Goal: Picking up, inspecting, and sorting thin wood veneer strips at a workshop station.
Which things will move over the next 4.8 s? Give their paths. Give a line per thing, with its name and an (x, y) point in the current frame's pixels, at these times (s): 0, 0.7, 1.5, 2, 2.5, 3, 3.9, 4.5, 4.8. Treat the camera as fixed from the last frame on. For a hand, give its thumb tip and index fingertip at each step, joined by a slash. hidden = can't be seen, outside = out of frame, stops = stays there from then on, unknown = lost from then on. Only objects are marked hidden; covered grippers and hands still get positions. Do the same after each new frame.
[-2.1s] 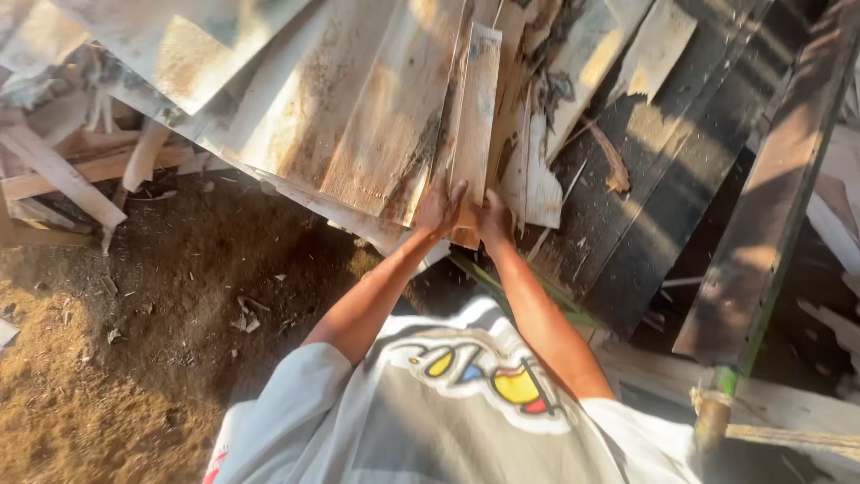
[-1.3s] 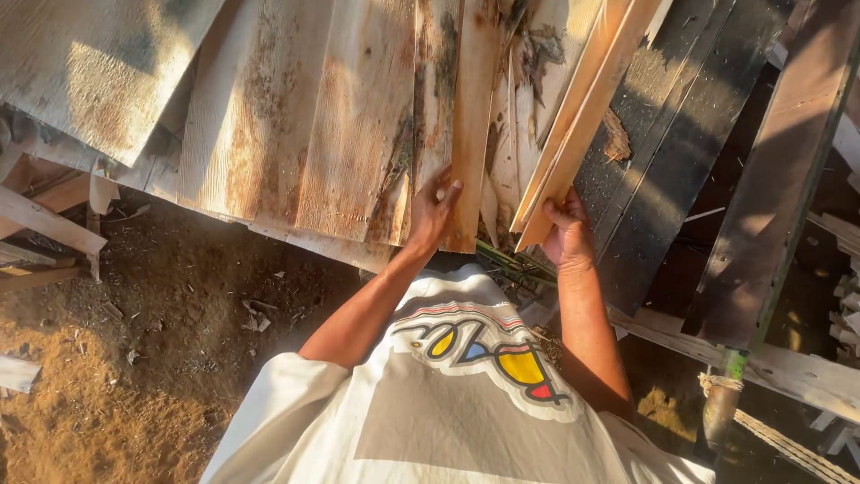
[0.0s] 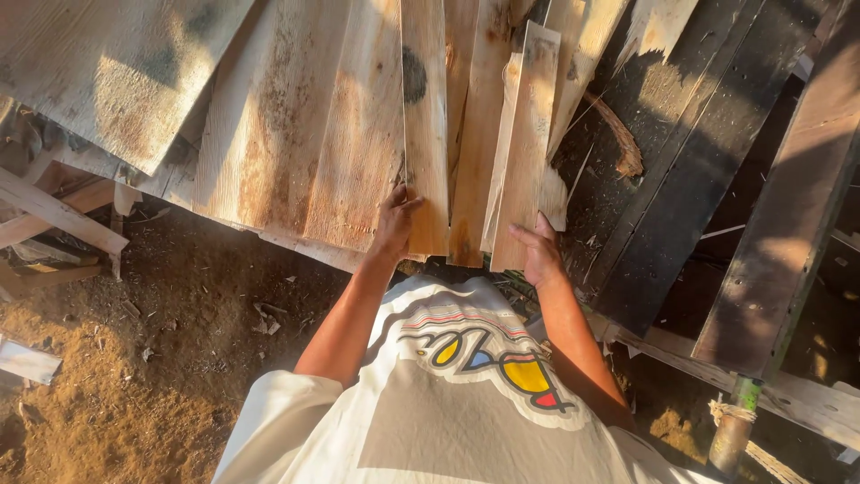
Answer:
bunch of short narrow veneer strips: (525, 148) (441, 158) hidden hidden hidden hidden hidden hidden hidden
narrow veneer strip with dark spot: (425, 114) (406, 5) hidden hidden hidden hidden hidden hidden hidden
long narrow tan veneer strip: (478, 121) (478, 121) (478, 121) (508, 110) (536, 143) (503, 139) hidden hidden hidden
veneer sheet with knot hole and bark patch: (360, 114) (360, 114) (360, 114) (360, 114) (360, 114) (360, 114) (360, 114) (430, 70) (427, 74)
left hand: (421, 198)/(421, 192) (437, 206)/(435, 201) (93, 155)/(96, 121) (426, 230)/(425, 212) (474, 227)/(475, 218) (466, 234)/(472, 206) (381, 203)/(329, 170) (365, 182)/(342, 167) (373, 185)/(372, 184)
right hand: (512, 226)/(518, 203) (455, 252)/(457, 215) (452, 234)/(448, 213) (474, 258)/(496, 218) (511, 252)/(513, 220) (471, 267)/(473, 233) (463, 180)/(502, 161) (440, 237)/(477, 210) (457, 233)/(468, 216)

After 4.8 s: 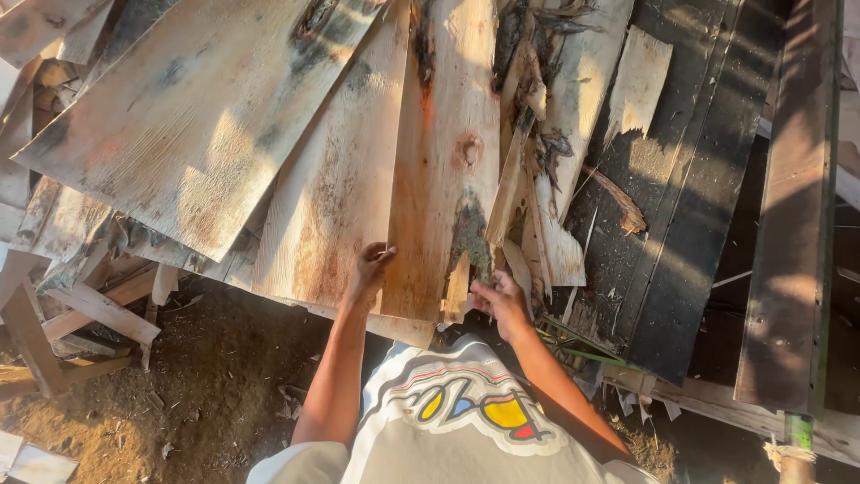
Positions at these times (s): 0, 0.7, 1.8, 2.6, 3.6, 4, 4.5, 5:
veneer sheet with knot hole and bark patch: (441, 155) (456, 165) (490, 190) (528, 186) (591, 184) (676, 222) (707, 266) (728, 268)
green cutter blade lever with metal handle: (800, 229) (800, 229) (800, 229) (800, 229) (800, 229) (800, 229) (848, 302) outside
left hand: (395, 249)/(393, 248) (393, 266)/(398, 258) (459, 254)/(453, 240) (500, 248)/(492, 221) (552, 267)/(552, 252) (575, 266)/(579, 256) (563, 325)/(559, 296) (595, 311)/(596, 272)
right hand: (475, 287)/(483, 271) (489, 265)/(496, 250) (532, 266)/(531, 247) (555, 275)/(553, 264) (553, 286)/(538, 268) (619, 328)/(638, 317) (744, 439)/(702, 402) (704, 454)/(715, 437)

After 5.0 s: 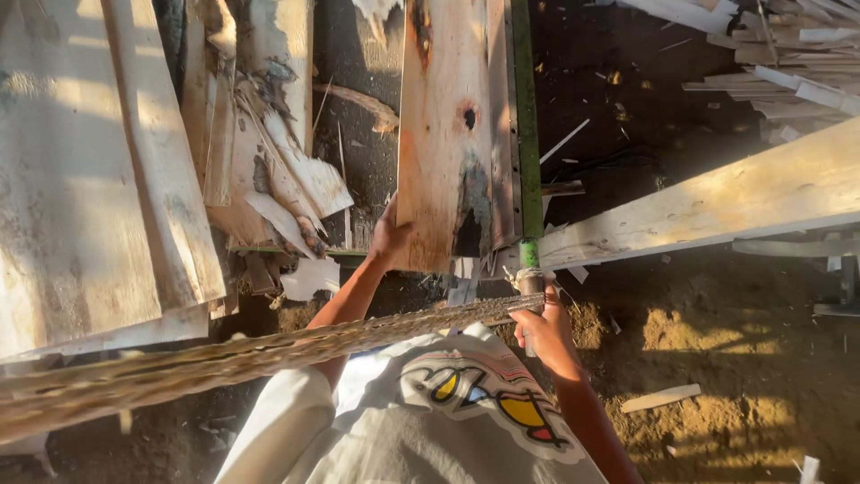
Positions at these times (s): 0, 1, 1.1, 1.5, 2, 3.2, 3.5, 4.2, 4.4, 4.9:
veneer sheet with knot hole and bark patch: (443, 128) (438, 118) (433, 131) (434, 134) (422, 171) (404, 149) (414, 133) (417, 148) (415, 150) (428, 152)
green cutter blade lever with metal handle: (520, 121) (505, 120) (507, 125) (512, 127) (517, 141) (505, 109) stops
left hand: (414, 226)/(399, 190) (420, 209)/(408, 175) (411, 207)/(399, 173) (412, 202)/(409, 184) (397, 246)/(397, 231) (386, 245)/(381, 216) (459, 248)/(444, 220) (414, 261)/(410, 244) (411, 256)/(403, 237) (424, 271)/(420, 248)
right hand: (511, 307)/(523, 286) (506, 305)/(509, 282) (515, 310)/(519, 284) (506, 313)/(515, 300) (507, 303)/(503, 287) (461, 294)/(446, 290) (434, 295)/(429, 287) (444, 290)/(439, 281) (445, 291)/(440, 276) (560, 288)/(525, 280)

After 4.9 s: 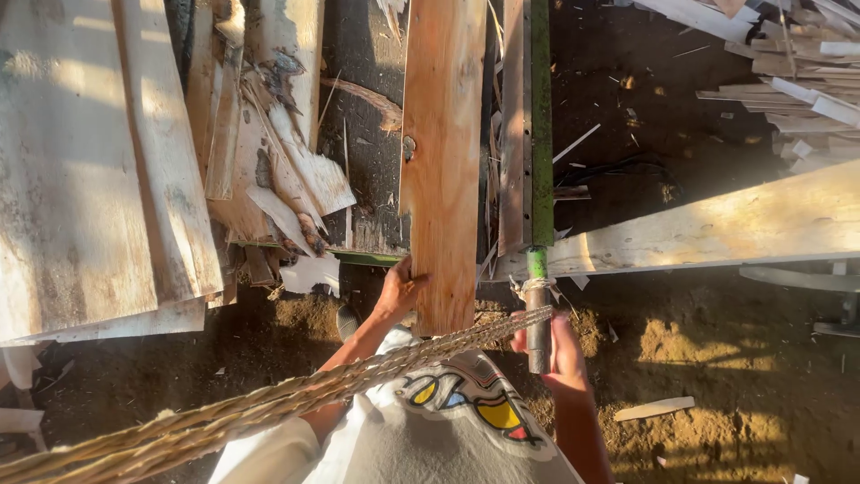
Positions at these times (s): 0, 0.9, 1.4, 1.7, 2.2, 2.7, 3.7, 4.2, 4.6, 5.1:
veneer sheet with knot hole and bark patch: (443, 159) (451, 152) (456, 142) (463, 128) (469, 130) (452, 135) (380, 183) (354, 158) (393, 167) (404, 171)
green cutter blade lever with metal handle: (532, 121) (536, 116) (542, 127) (529, 133) (519, 141) (522, 138) (534, 135) (529, 115) stops
left hand: (429, 279)/(426, 255) (441, 266)/(435, 249) (446, 239)/(441, 219) (449, 219)/(446, 204) (447, 218)/(447, 201) (435, 231)/(429, 214) (339, 265)/(330, 259) (354, 272)/(350, 266) (403, 253)/(393, 234) (389, 207)/(389, 192)
right hand: (570, 311)/(532, 298) (532, 321)/(534, 296) (529, 322)/(540, 307) (514, 322)/(526, 307) (504, 322)/(508, 313) (511, 329)/(524, 308) (528, 298)/(531, 289) (415, 323)/(415, 282) (437, 304)/(424, 298) (442, 322)/(443, 317)

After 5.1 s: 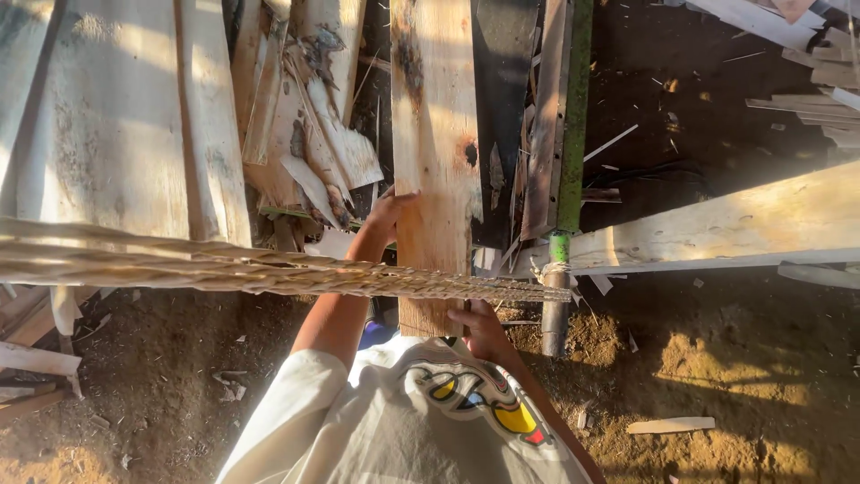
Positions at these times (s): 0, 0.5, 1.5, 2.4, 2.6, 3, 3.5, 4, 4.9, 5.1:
veneer sheet with knot hole and bark patch: (435, 159) (437, 172) outside hidden hidden hidden hidden hidden hidden hidden
pale veneer sheet with brown speckled stain: (107, 128) (107, 128) (107, 128) (107, 128) (107, 128) (107, 128) (107, 128) (139, 139) (125, 139) (51, 107)
wide veneer sheet with dark knots and grey stains: (20, 81) (20, 81) (20, 81) (20, 81) (20, 81) (20, 81) (20, 81) (20, 81) outside outside
left hand: (416, 192)/(417, 179) (426, 198)/(423, 178) outside (175, 369)/(183, 361) (165, 324)/(167, 316) (206, 272)/(172, 247) (199, 236)/(148, 204) (102, 236)/(67, 236) (55, 260)/(28, 242) outside/(2, 247)
right hand: (455, 311)/(456, 307) (455, 315)/(456, 292) outside (226, 416)/(223, 390) (285, 367)/(288, 347) (302, 270)/(306, 257) (252, 227)/(266, 208) (226, 233)/(237, 226) (244, 231)/(265, 205) (227, 228)/(238, 196)

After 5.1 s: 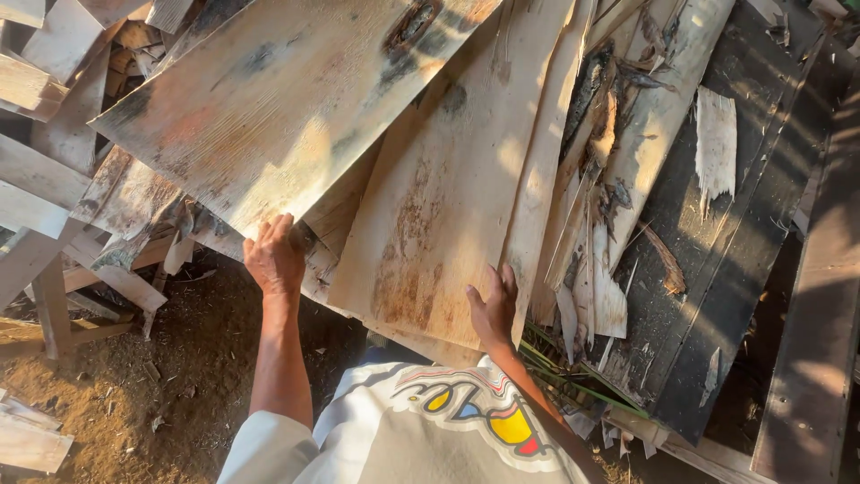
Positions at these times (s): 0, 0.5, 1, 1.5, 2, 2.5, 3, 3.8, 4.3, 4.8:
wide veneer sheet with dark knots and grey stains: (289, 87) (402, 148) (411, 162) (460, 199) (595, 281) (631, 301) (652, 329) (798, 387) (706, 345) (712, 355)
left hand: (290, 224)/(289, 222) (430, 291)/(417, 277) (295, 251)/(288, 242) (373, 319)/(372, 310) (446, 343)/(446, 335) (469, 342)/(465, 338) (476, 359)/(476, 348) (559, 370)/(567, 373) (523, 360)/(522, 337) (532, 394)/(536, 368)
right hand: (470, 288)/(492, 266) (465, 264)/(460, 269) (458, 267)/(459, 256) (517, 323)/(517, 316) (611, 405)/(609, 393) (577, 406)/(584, 404) (585, 427)/(588, 419) outside (605, 442)/(649, 438) (676, 474)/(661, 453)

